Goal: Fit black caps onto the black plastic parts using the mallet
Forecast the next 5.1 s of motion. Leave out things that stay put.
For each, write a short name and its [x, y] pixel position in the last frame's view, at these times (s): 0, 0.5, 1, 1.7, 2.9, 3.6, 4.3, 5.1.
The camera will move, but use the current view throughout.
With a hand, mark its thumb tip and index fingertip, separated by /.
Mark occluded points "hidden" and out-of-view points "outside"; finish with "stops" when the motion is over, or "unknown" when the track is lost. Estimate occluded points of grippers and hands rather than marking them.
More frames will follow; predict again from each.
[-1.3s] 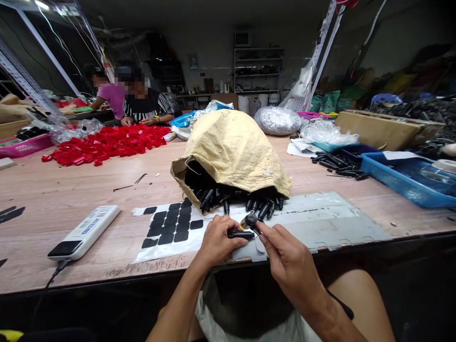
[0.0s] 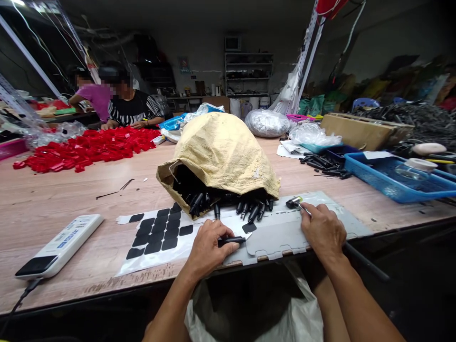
small mallet with black handle: [294, 203] [293, 203] [294, 202] [293, 203] [238, 231] [288, 203] stops
black plastic tube part: [217, 212] [217, 212] [217, 212] [234, 234] [231, 235] [235, 236] [267, 274] hidden
left hand: [237, 243]/[234, 240] [239, 334]/[241, 336] [235, 227]/[229, 230] [237, 240]/[235, 233] [238, 243]/[235, 238] [235, 244]/[237, 234] [263, 279]/[265, 278] [270, 282]/[272, 288]
right hand: [304, 210]/[303, 205] [305, 211]/[304, 205] [305, 211]/[304, 205] [305, 211]/[304, 205] [254, 239]/[244, 231] [301, 212]/[298, 208] stops

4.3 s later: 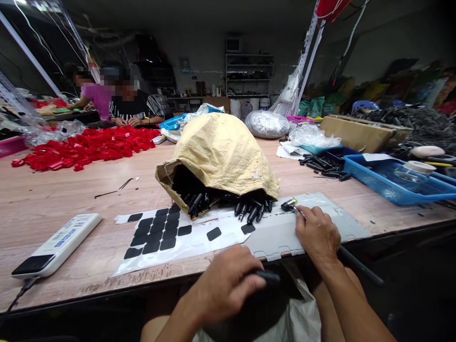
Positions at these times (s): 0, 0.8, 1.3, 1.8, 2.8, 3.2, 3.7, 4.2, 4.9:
small mallet with black handle: [289, 205] [288, 206] [288, 206] [289, 206] [238, 231] [254, 223] [290, 207] stops
black plastic tube part: hidden [239, 209] [236, 207] [236, 238] [232, 241] [235, 241] [234, 241] [276, 332] hidden
left hand: [261, 280]/[264, 280] [269, 283]/[270, 290] [233, 211]/[231, 214] [235, 244]/[233, 237] [232, 247]/[232, 241] [231, 248]/[231, 240] [235, 246]/[233, 239] [271, 340]/[271, 327] [274, 274]/[269, 274]
right hand: [301, 213]/[299, 208] [300, 214]/[299, 208] [300, 214]/[299, 208] [299, 214]/[298, 209] [254, 246]/[243, 235] [268, 240]/[259, 227] [302, 216]/[300, 211] stops

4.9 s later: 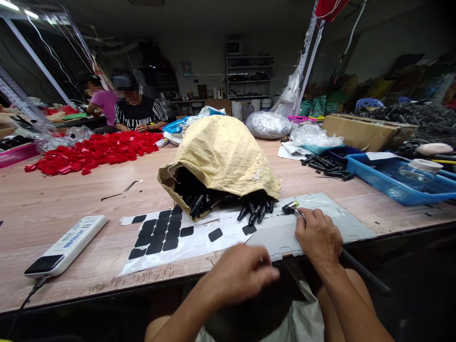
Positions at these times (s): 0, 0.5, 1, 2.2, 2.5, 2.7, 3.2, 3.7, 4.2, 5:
small mallet with black handle: [290, 208] [290, 209] [290, 207] [240, 233] [289, 206] [295, 204] stops
black plastic tube part: [243, 213] [245, 207] [233, 238] [230, 239] [232, 239] [232, 238] [277, 322] hidden hidden hidden
black plastic tube part: hidden hidden hidden hidden hidden hidden hidden [243, 212] [241, 210] [236, 234]
left hand: [274, 274]/[269, 274] [247, 206]/[242, 211] [235, 245]/[232, 238] [235, 245]/[233, 237] [236, 244]/[234, 238] [235, 239]/[235, 239] [269, 320]/[269, 315] outside/[265, 341] [245, 212]/[241, 211] [237, 238]/[236, 234]
right hand: [302, 216]/[301, 210] [302, 216]/[301, 210] [302, 217]/[300, 211] [257, 242]/[248, 233] [300, 215]/[298, 210] [307, 210]/[305, 206] stops

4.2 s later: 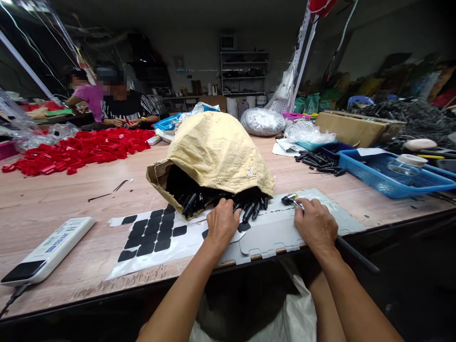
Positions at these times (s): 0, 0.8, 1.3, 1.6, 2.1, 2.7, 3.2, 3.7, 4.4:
small mallet with black handle: [289, 199] [289, 200] [260, 203] [228, 225] [241, 221] [288, 200] stops
black plastic tube part: [236, 208] [230, 232] [229, 233] [225, 233] [229, 233] [229, 232] hidden hidden hidden
left hand: [239, 210]/[235, 209] [232, 236]/[230, 232] [231, 239]/[230, 233] [231, 238]/[228, 238] [231, 238]/[230, 233] [232, 235]/[231, 232] [258, 335]/[259, 326] outside/[263, 339] [235, 222]/[235, 219]
right hand: [300, 207]/[298, 201] [298, 207]/[297, 201] [272, 214]/[267, 207] [243, 237]/[233, 228] [255, 232]/[247, 224] [299, 207]/[296, 203] stops

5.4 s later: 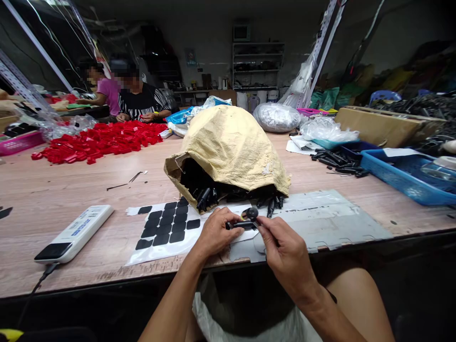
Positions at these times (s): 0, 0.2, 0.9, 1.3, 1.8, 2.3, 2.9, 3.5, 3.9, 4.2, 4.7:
small mallet with black handle: [251, 214] [246, 218] [308, 200] [307, 202] [307, 201] [308, 201] [307, 201] [311, 198] [261, 209] [242, 221] [262, 211]
black plastic tube part: [241, 224] [237, 224] [241, 224] [249, 230] hidden hidden hidden hidden hidden hidden hidden
black plastic tube part: hidden hidden hidden hidden [269, 207] [271, 207] [240, 223] [242, 225] [243, 224] [236, 224] [243, 225]
left hand: [242, 229]/[245, 224] [243, 229]/[244, 225] [244, 228]/[244, 224] [249, 233]/[250, 235] [248, 334]/[249, 330] [285, 216]/[274, 210] [244, 229]/[242, 225] [246, 231]/[245, 225] [247, 231]/[245, 226] [247, 231]/[241, 229] [246, 231]/[245, 225]
right hand: [263, 229]/[254, 218] [261, 230]/[252, 221] [320, 209]/[317, 204] [319, 208]/[317, 204] [319, 209]/[318, 204] [319, 209]/[318, 204] [319, 209]/[317, 204] [321, 207]/[318, 202] [272, 220]/[264, 211] [260, 228]/[250, 219] [276, 223]/[267, 214]

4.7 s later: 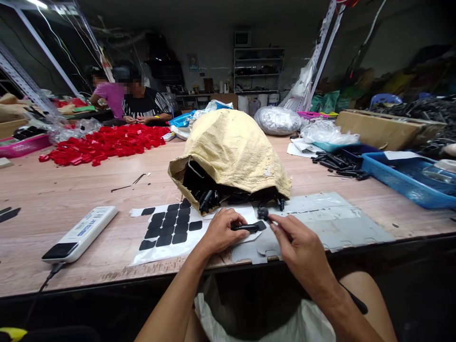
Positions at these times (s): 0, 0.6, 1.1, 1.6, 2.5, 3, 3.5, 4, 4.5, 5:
small mallet with black handle: [263, 213] [306, 200] [306, 200] [306, 199] [306, 200] [315, 187] [249, 215] [249, 222] [308, 198] [308, 199]
black plastic tube part: hidden hidden hidden hidden [245, 224] [243, 226] [242, 227] [239, 228] [243, 228] [259, 242]
left hand: [248, 233]/[247, 227] [250, 226]/[248, 229] [252, 328]/[253, 324] [267, 332]/[274, 337] [246, 229]/[242, 225] [243, 234]/[242, 227] [243, 234]/[242, 229] [243, 234]/[242, 228] [242, 236]/[241, 228] [256, 249]/[256, 246]
right hand: [277, 225]/[269, 216] [317, 207]/[314, 202] [317, 207]/[316, 202] [316, 207]/[316, 202] [316, 207]/[316, 202] [318, 201]/[314, 192] [261, 228]/[252, 218] [264, 232]/[254, 221] [319, 205]/[315, 200] [318, 205]/[317, 200]

